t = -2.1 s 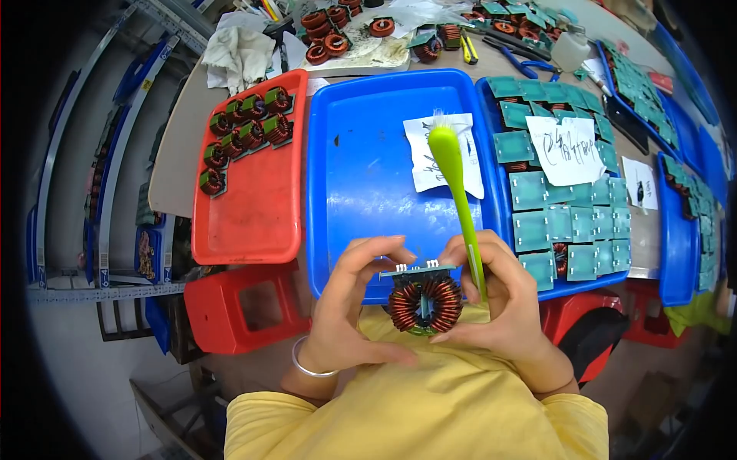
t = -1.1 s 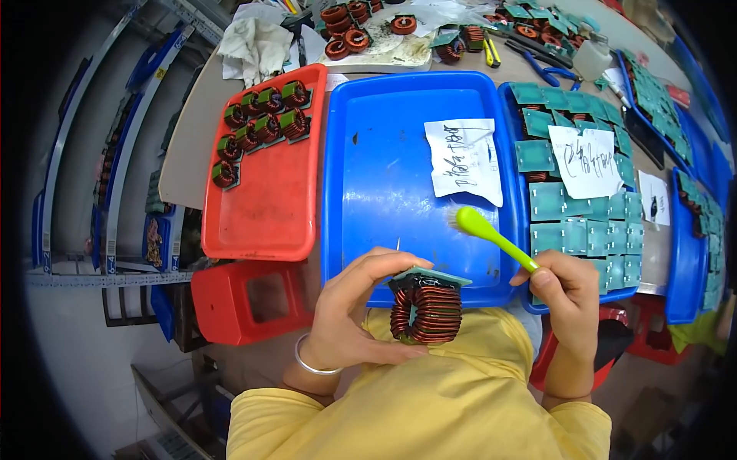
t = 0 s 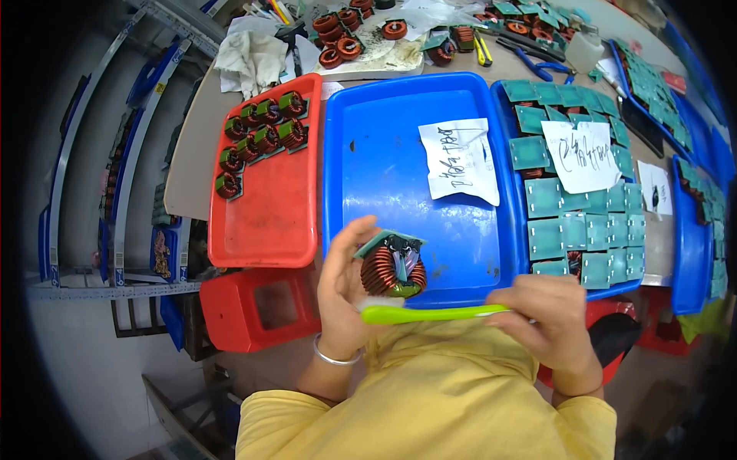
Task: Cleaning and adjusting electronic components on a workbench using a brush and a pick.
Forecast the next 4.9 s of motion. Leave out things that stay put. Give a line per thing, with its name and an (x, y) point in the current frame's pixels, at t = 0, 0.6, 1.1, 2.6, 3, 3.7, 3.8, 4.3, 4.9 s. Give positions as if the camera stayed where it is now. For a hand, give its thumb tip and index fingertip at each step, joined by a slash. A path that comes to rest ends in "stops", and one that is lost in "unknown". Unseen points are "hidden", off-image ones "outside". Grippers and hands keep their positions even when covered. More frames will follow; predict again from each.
copper toroidal coil on green board: (393, 264) (385, 271) (394, 269) (414, 287) (422, 299) (428, 302) (428, 302) (431, 291) (409, 280)
lime green brush: (438, 314) (460, 277) (483, 204) (491, 228) (441, 239) (466, 213) (466, 211) (489, 243) (501, 254)
left hand: (407, 300)/(356, 221) (406, 299)/(361, 249) (413, 296)/(374, 249) (430, 313)/(411, 253) (441, 332)/(417, 256) (440, 342)/(421, 265) (440, 342)/(422, 262) (444, 329)/(420, 255) (431, 308)/(394, 248)
right hand: (492, 310)/(498, 300) (507, 290)/(516, 282) (503, 256)/(501, 246) (535, 252)/(532, 252) (454, 339)/(449, 270) (452, 332)/(456, 261) (452, 330)/(456, 258) (512, 297)/(520, 261) (528, 288)/(531, 280)

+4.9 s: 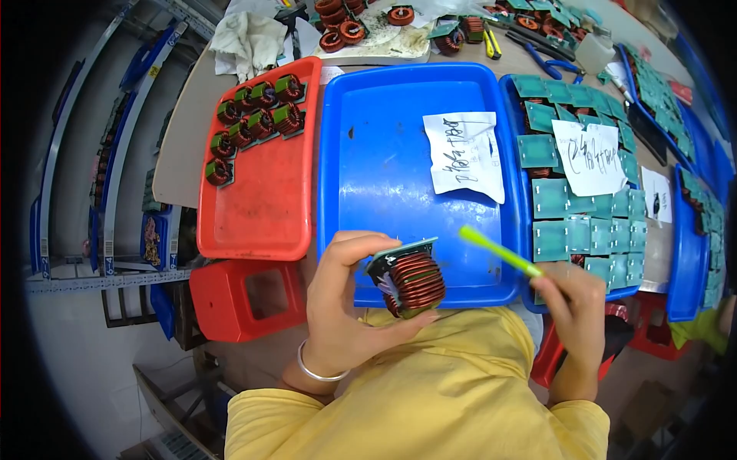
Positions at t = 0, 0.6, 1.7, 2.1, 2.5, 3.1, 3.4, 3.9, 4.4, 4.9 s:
copper toroidal coil on green board: (410, 279) (399, 276) (422, 295) (424, 296) (425, 296) (411, 269) (414, 258) (422, 271) (439, 283) (448, 275)
lime green brush: (504, 254) (455, 267) (462, 212) (450, 218) (444, 225) (475, 282) (447, 342) (456, 264) (466, 215) (491, 209)
left hand: (432, 309)/(397, 246) (419, 303)/(379, 249) (426, 336)/(389, 246) (428, 336)/(400, 249) (430, 342)/(398, 250) (423, 294)/(389, 246) (421, 280)/(399, 237) (435, 305)/(393, 229) (442, 330)/(411, 238) (455, 319)/(441, 241)
right hand: (531, 291)/(534, 282) (510, 281)/(514, 266) (438, 331)/(455, 252) (442, 331)/(456, 253) (442, 336)/(453, 258) (510, 319)/(516, 300) (496, 348)/(497, 334) (512, 285)/(509, 283) (448, 325)/(457, 248) (454, 305)/(464, 236)

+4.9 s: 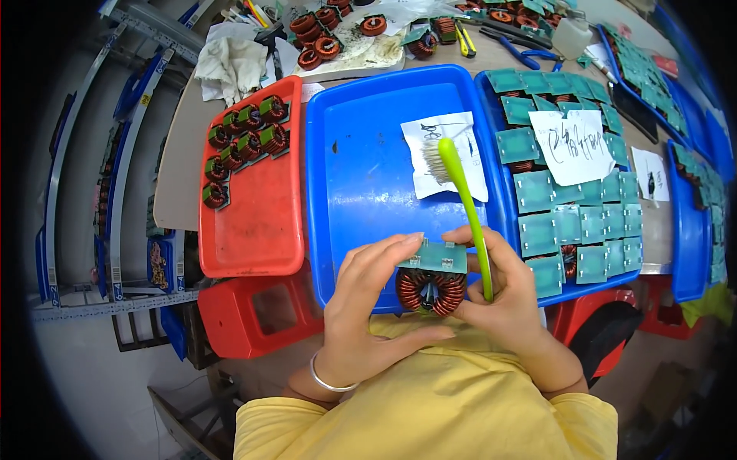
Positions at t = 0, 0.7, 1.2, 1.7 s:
copper toroidal coil on green board: (431, 279) (407, 259) (423, 266) (401, 254)
lime green brush: (470, 210) (414, 353) (432, 274) (436, 297)
left hand: (443, 321)/(418, 248) (426, 279)/(396, 238) (427, 288)/(416, 243) (428, 275)/(386, 230)
right hand: (441, 308)/(445, 240) (473, 341)/(475, 327) (424, 304)/(437, 279) (467, 330)/(471, 321)

